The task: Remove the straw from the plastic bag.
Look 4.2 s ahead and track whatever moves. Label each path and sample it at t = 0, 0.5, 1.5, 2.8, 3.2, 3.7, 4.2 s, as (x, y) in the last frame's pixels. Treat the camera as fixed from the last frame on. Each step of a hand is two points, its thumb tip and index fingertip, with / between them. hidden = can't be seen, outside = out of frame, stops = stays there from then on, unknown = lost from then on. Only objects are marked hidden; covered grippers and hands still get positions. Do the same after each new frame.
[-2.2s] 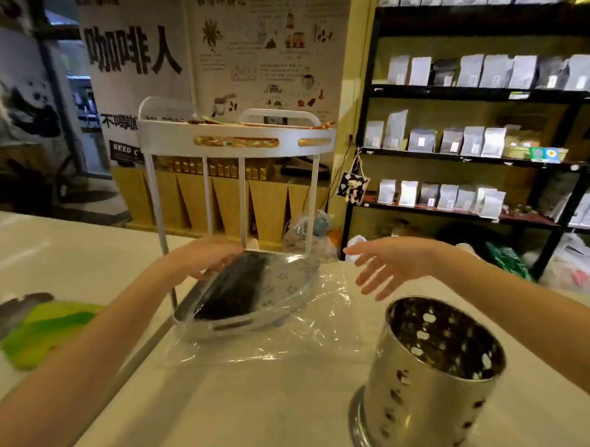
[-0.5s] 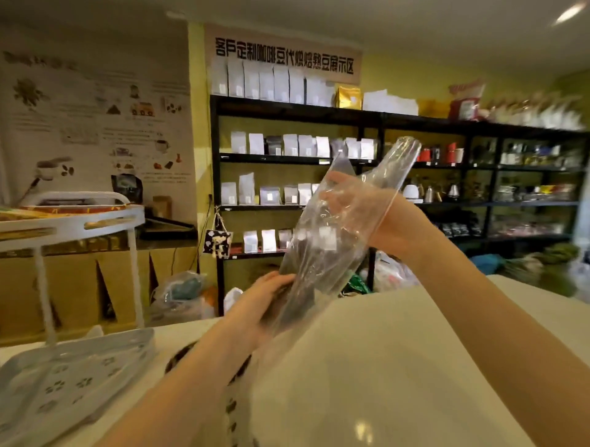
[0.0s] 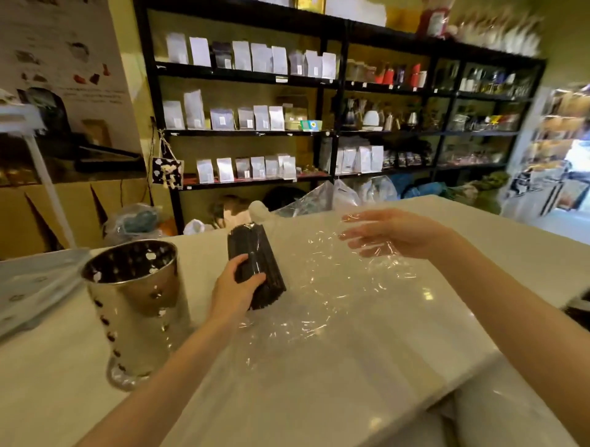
clear plastic bag: (323, 272) (292, 329) (296, 336) (295, 338) (298, 342) (299, 336) (298, 323)
bundle of black straws: (256, 265) (246, 311) (249, 315) stops
left hand: (262, 270)/(249, 249) (256, 312)/(237, 294) (237, 353)/(240, 323) (239, 357)/(241, 323) (237, 359)/(238, 327) (335, 386)/(347, 346) (337, 389)/(341, 331)
right hand: (354, 232)/(341, 223) (343, 305)/(344, 284) (245, 398)/(233, 384) (248, 390)/(238, 387) (275, 413)/(261, 406) (304, 427)/(295, 407) (345, 370)/(340, 369)

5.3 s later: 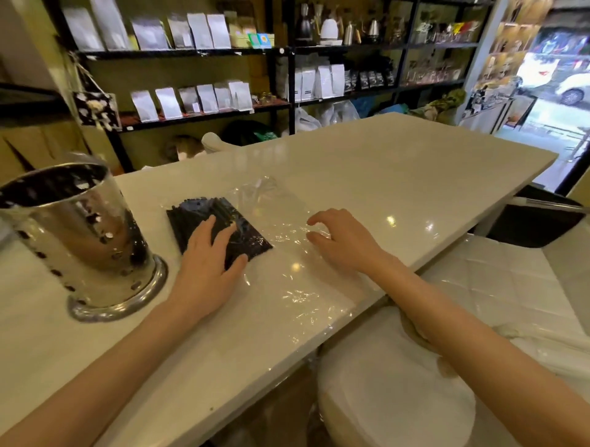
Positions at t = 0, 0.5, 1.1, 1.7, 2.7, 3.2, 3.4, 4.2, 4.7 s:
clear plastic bag: (277, 258) (263, 267) (254, 211) (279, 187) (38, 10) (28, 7) outside outside outside
bundle of black straws: (219, 230) (219, 237) (217, 206) (228, 209) outside outside outside outside outside
left hand: (244, 251)/(234, 222) (207, 238)/(200, 230) (185, 215)/(194, 224) (210, 188)/(252, 198) outside outside outside outside outside
right hand: (308, 232)/(308, 222) (276, 214)/(291, 211) (203, 87)/(213, 95) (191, 20)/(200, 34) outside outside outside outside outside

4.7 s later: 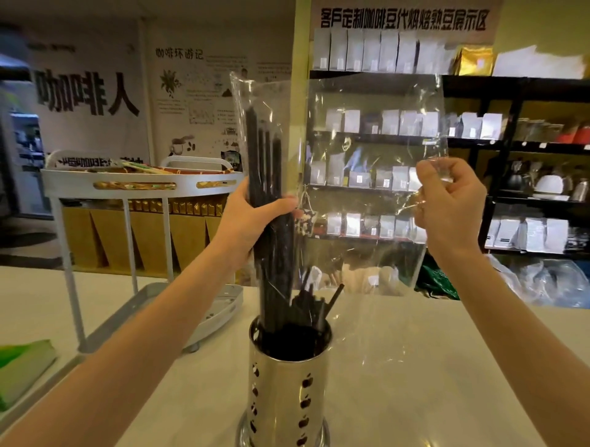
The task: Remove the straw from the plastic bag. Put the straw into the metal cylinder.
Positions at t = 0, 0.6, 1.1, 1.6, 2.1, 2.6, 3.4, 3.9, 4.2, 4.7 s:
clear plastic bag: (341, 212) (347, 187) (445, 97) (521, 275) (467, 435) outside (403, 412) stops
bundle of black straws: (277, 249) (295, 316) (295, 316) (295, 316) (295, 316) (295, 316) (295, 316) (295, 312) (291, 311) (288, 315)
left hand: (297, 199)/(285, 177) (297, 172)/(284, 147) (368, 82)/(344, 57) (446, 197)/(402, 141) (409, 348)/(389, 318) (366, 380)/(356, 359) (409, 288)/(414, 265) (303, 316)/(306, 283) (294, 317)/(306, 296) (296, 339)/(314, 306)
right hand: (424, 158)/(425, 161) (432, 147)/(432, 152) (556, 63)/(558, 72) (580, 192)/(582, 205) (499, 349)/(510, 356) (479, 382)/(478, 376) (396, 289)/(387, 273) (297, 313)/(293, 289) (277, 311)/(273, 289) (272, 325)/(273, 288)

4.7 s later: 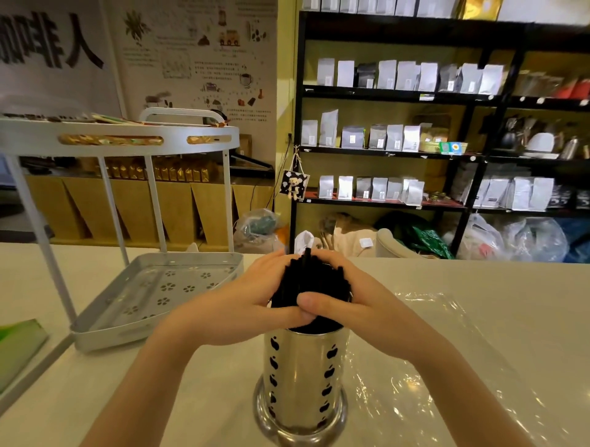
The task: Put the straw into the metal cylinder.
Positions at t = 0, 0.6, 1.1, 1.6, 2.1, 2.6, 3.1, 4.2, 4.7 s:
bundle of black straws: (311, 286) (318, 295) (314, 301) stops
single black straw: hidden hidden (324, 270) (374, 224) (280, 213) (299, 252) hidden hidden hidden
single black straw: hidden hidden hidden hidden hidden hidden hidden (278, 163) (284, 204)
left hand: (324, 312)/(340, 275) (331, 338)/(338, 236) (327, 330)/(333, 256) (292, 252)/(311, 242) (225, 152)/(223, 120) (310, 235)/(333, 217) (306, 248)/(326, 244) (242, 138)/(243, 121) (293, 154)/(288, 117)
right hand: (298, 298)/(295, 257) (315, 289)/(308, 220) (320, 268)/(307, 250) (455, 192)/(457, 179) (346, 256)/(335, 265) (318, 247)/(309, 239) (295, 264)/(288, 260) (357, 190)/(352, 190) (313, 240)/(302, 238)

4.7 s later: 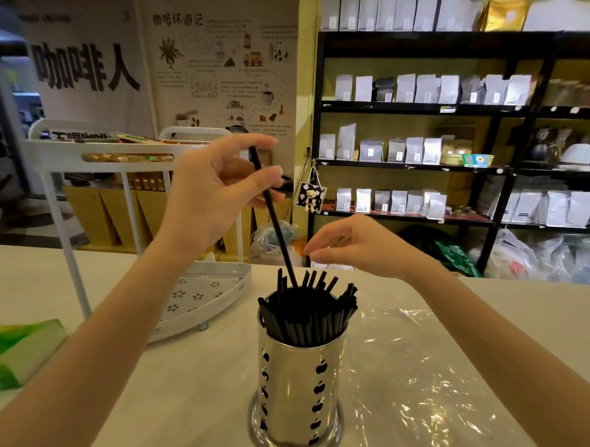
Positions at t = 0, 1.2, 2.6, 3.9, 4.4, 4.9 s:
left hand: (281, 171)/(279, 137) (281, 239)/(294, 234) (301, 253)/(313, 264) (245, 158)/(236, 136) (316, 272)/(327, 277) (374, 273)/(394, 230)
right hand: (309, 253)/(299, 251) (368, 143)/(358, 147) (277, 272)/(275, 282) (308, 260)/(303, 259) (327, 246)/(303, 272) (378, 254)/(348, 250)

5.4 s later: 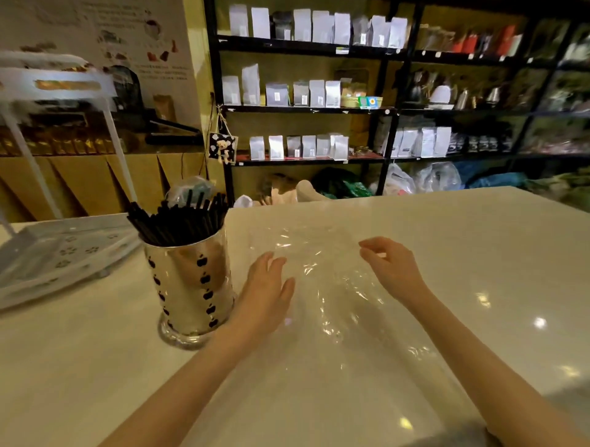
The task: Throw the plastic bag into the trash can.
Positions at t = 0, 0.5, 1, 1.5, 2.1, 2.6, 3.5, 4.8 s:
clear plastic bag: (332, 323) (325, 312) (341, 318) (365, 251) (372, 205) (390, 294) (368, 349) outside
left hand: (292, 275)/(284, 252) (284, 288)/(265, 258) (282, 278)/(274, 262) (278, 230)/(274, 218) (337, 224)/(252, 151) (330, 261)/(302, 213) (304, 307)/(303, 273) outside
right hand: (363, 248)/(359, 241) (365, 279)/(381, 276) (399, 274)/(407, 251) (450, 239)/(445, 226) (451, 206)/(444, 207) (454, 253)/(466, 219) (436, 309)/(432, 266) outside

